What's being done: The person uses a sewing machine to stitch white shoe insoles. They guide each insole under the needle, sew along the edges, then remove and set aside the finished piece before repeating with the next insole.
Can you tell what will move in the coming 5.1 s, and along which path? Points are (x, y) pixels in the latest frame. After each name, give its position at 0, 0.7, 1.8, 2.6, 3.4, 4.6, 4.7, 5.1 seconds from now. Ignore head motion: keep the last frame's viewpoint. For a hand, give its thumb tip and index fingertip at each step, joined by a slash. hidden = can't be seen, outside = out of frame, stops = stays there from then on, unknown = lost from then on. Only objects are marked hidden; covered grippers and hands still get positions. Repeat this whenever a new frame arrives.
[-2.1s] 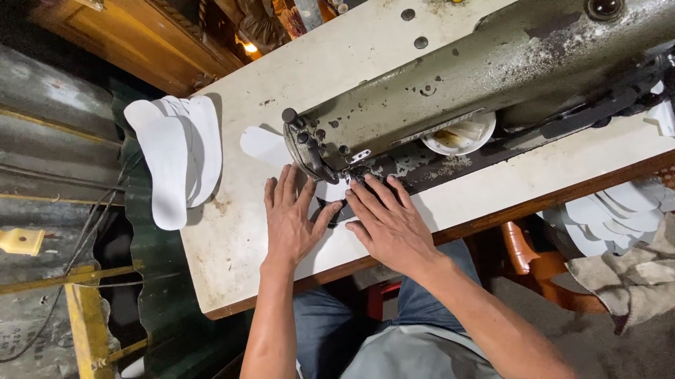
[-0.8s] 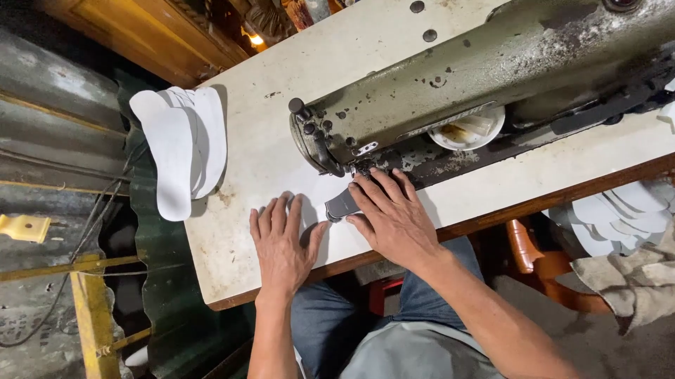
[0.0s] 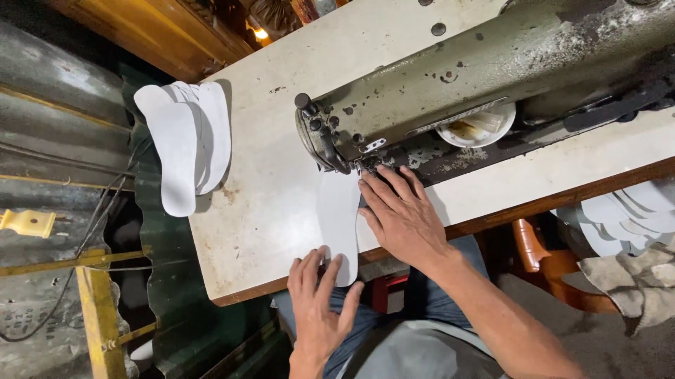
white shoe insole: (337, 219) (350, 217) (351, 203) (349, 193) (345, 181) (338, 149) (338, 148) (336, 144)
left hand: (358, 283)/(340, 258) (374, 279)/(356, 252) (384, 262)/(350, 221) (378, 248)/(348, 208) (381, 233)/(346, 196) (359, 214)/(333, 173) (358, 212)/(333, 172) (357, 208)/(333, 169)
right hand: (360, 211)/(360, 181) (370, 208)/(362, 183) (373, 206)/(362, 185) (375, 207)/(363, 185) (373, 204)/(363, 185) (364, 209)/(361, 194) stops

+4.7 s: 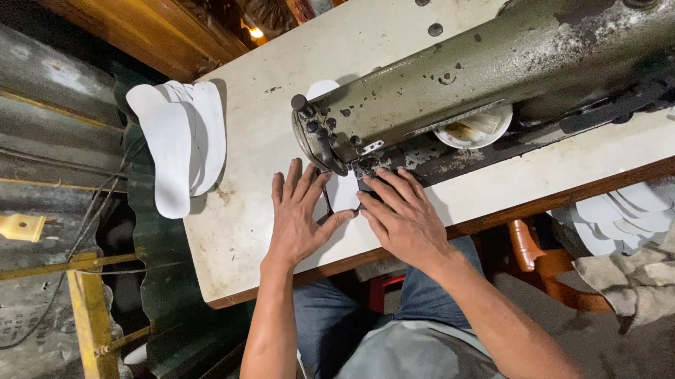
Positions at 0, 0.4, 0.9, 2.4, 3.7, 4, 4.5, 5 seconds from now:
white shoe insole: (334, 149) (333, 145) (330, 139) (294, 143) (320, 220) (344, 225) (353, 221) (350, 211)
left hand: (355, 213)/(329, 174) (354, 210)/(330, 170) (353, 202)/(326, 157) (345, 195)/(321, 168) (343, 264)/(310, 235) (359, 288)/(343, 265) (372, 282)/(366, 261) (362, 273)/(357, 251)

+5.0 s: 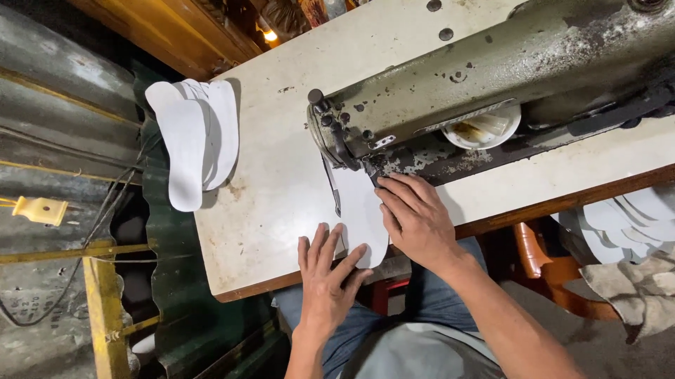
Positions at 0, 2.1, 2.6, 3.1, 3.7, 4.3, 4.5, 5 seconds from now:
white shoe insole: (359, 207) (349, 184) (343, 176) (335, 162) (328, 156) (327, 148) stops
white shoe insole: hidden hidden hidden hidden (539, 271) (398, 231) (397, 226) (394, 225)
left hand: (369, 269)/(365, 246) (363, 238)/(357, 217) (358, 229)/(353, 209) (356, 223)/(346, 202) (349, 219)/(337, 194) (351, 212)/(336, 187) stops

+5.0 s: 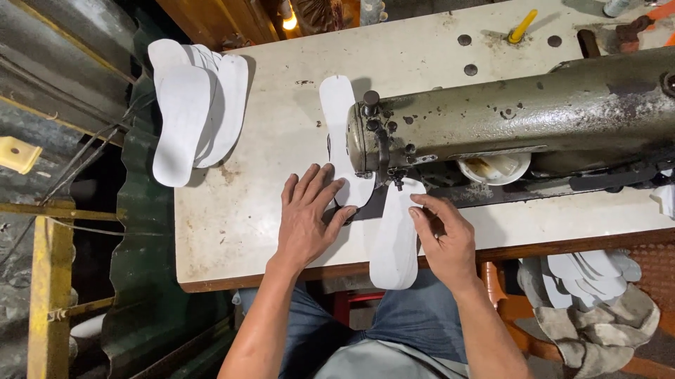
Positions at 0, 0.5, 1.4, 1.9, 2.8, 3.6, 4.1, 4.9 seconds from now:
white shoe insole: (343, 142) (338, 137) (314, 148) (313, 183) (342, 218) (358, 223) (359, 216) (355, 205)
white shoe insole: (398, 234) (398, 234) (403, 240) (404, 241) (411, 241) (408, 244) (410, 248) (409, 256)
left hand: (355, 209)/(344, 182) (353, 204)/(342, 179) (348, 200)/(349, 183) (344, 208)/(342, 190) (343, 285)/(326, 253) (367, 287)/(367, 268) (367, 280)/(369, 266) (364, 269)/(366, 255)
right hand: (414, 211)/(416, 196) (415, 208)/(415, 194) (408, 205)/(403, 197) (412, 208)/(401, 200) (417, 210)/(409, 197) (412, 213)/(409, 205) (419, 245)/(412, 227) (456, 289)/(408, 260)

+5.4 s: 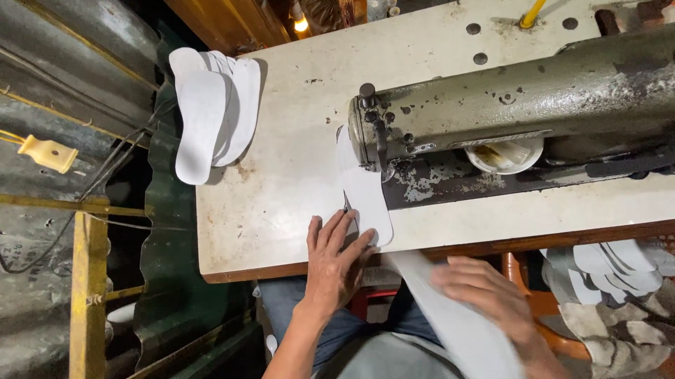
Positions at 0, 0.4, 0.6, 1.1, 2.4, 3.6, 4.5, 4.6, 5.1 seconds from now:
white shoe insole: (362, 185) (360, 181) (360, 175) (359, 169) (350, 149) (356, 125) (340, 123) (336, 126) (319, 149)
white shoe insole: (456, 321) (431, 243) (432, 241) (433, 251) (424, 274) (400, 262) (395, 257) stops
left hand: (368, 250)/(372, 233) (369, 241)/(371, 226) (368, 238)/(370, 223) (365, 232)/(368, 217) (371, 213)/(372, 199) (361, 193)/(359, 174) (367, 185)/(356, 165) (367, 186)/(355, 166) (353, 190)/(349, 174)
right hand: (453, 307)/(438, 284) (431, 231)/(462, 198) (426, 225)/(435, 206) (459, 265)/(431, 230) (418, 254)/(400, 243) (407, 232)/(387, 232) stops

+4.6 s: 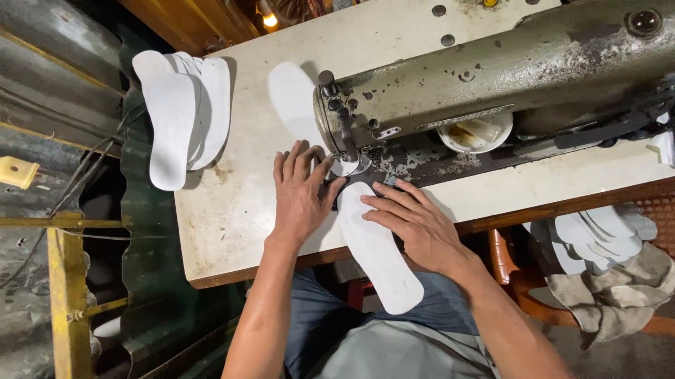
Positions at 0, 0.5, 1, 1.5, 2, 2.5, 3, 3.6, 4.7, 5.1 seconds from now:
white shoe insole: (309, 121) (294, 146) (297, 182) (315, 199) (331, 213) (351, 216) (354, 212) (357, 205) (353, 194) (352, 188)
white shoe insole: (378, 247) (378, 248) (379, 250) (384, 250) (405, 249) (427, 244) stops
left hand: (345, 180)/(332, 160) (332, 185)/(326, 169) (329, 199)/(322, 177) (328, 230)/(311, 200) (330, 269)/(319, 243) (351, 283)/(348, 261) (355, 275)/(354, 259) (360, 269)/(355, 240) (353, 253)/(352, 229) (349, 249)/(349, 226)
right hand: (386, 219)/(365, 220) (386, 218)/(366, 219) (385, 220)/(368, 221) (389, 221)/(370, 225) (390, 238)/(379, 222) (414, 246)/(397, 220) (418, 245)/(398, 224) (424, 252)/(406, 221) (426, 255)/(401, 223) (425, 258)/(404, 223)

